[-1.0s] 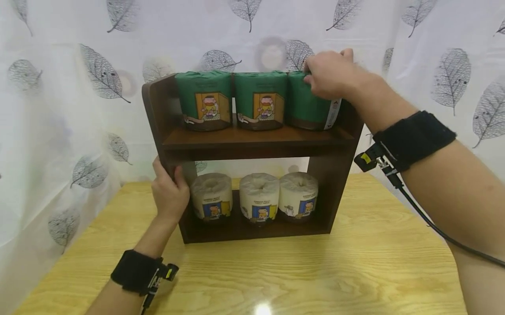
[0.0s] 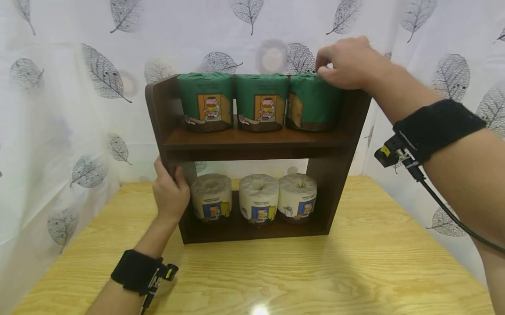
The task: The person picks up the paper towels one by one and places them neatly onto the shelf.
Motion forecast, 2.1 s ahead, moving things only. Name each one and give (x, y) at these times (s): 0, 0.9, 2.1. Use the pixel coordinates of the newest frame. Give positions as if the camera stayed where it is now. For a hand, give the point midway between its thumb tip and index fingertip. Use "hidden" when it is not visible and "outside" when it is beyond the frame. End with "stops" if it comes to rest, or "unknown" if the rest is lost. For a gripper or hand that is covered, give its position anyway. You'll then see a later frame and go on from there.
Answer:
right hand: (319, 68) (302, 79) (324, 78)

